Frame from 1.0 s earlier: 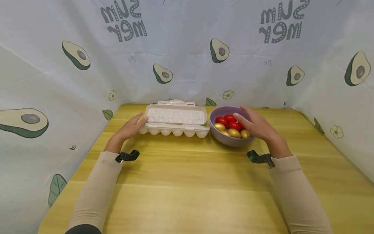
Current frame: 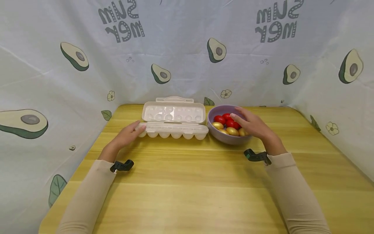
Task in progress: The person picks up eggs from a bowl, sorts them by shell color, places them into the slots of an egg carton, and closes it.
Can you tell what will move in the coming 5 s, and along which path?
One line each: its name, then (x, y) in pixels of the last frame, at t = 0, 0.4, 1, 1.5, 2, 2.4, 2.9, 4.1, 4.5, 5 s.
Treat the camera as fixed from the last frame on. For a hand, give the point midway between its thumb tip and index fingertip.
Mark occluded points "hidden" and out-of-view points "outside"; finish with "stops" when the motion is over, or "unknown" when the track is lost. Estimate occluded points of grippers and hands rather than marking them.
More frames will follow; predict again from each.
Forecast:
gold egg: (232, 131) (232, 131) (232, 131) (232, 131) (232, 131) hidden hidden hidden hidden (224, 131)
right hand: (241, 112) (240, 115) (236, 121) (234, 125) (232, 128) (232, 130) stops

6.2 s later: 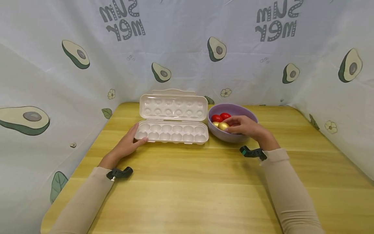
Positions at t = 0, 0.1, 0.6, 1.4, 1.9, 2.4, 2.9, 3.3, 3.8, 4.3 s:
gold egg: (224, 127) (223, 126) (224, 126) (223, 125) (224, 125) (223, 123) (222, 123) (222, 122) (220, 120) (220, 119)
right hand: (232, 128) (232, 128) (232, 127) (231, 126) (231, 126) (231, 124) (228, 123) (228, 122) (227, 121) (226, 118)

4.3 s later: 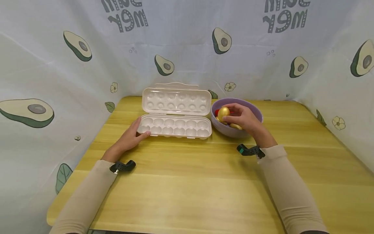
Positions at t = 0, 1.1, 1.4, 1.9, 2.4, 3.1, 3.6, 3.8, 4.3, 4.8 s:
gold egg: (224, 114) (219, 114) (215, 115) (210, 115) (207, 116) (207, 120) (205, 122) (203, 124) stops
right hand: (230, 113) (224, 113) (222, 114) (216, 115) (213, 116) (213, 121) (212, 123) (212, 124) (212, 124) (215, 117)

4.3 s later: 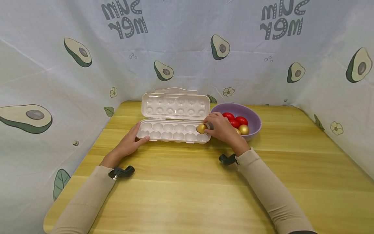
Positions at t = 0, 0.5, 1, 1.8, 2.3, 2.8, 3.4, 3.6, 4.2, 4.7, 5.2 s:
right hand: (211, 128) (214, 121) (225, 116) (226, 122) (226, 123) stops

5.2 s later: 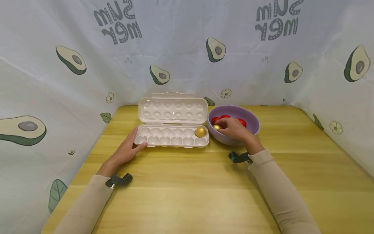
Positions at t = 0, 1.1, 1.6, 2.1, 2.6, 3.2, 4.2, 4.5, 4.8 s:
gold egg: (217, 127) (217, 124) (216, 122) (215, 120) (214, 119) (208, 119) (197, 121) (195, 122) (194, 125)
right hand: (223, 128) (223, 125) (223, 121) (223, 117) (221, 115) (215, 117) (203, 119) (201, 119) (201, 122)

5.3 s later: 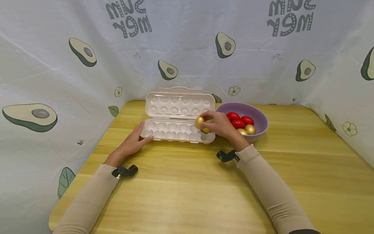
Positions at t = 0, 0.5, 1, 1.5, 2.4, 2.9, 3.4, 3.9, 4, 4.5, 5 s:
right hand: (206, 121) (205, 124) (204, 124) (205, 125) (209, 119) (216, 114) (232, 110) (238, 114) (238, 114) (242, 116) (246, 122)

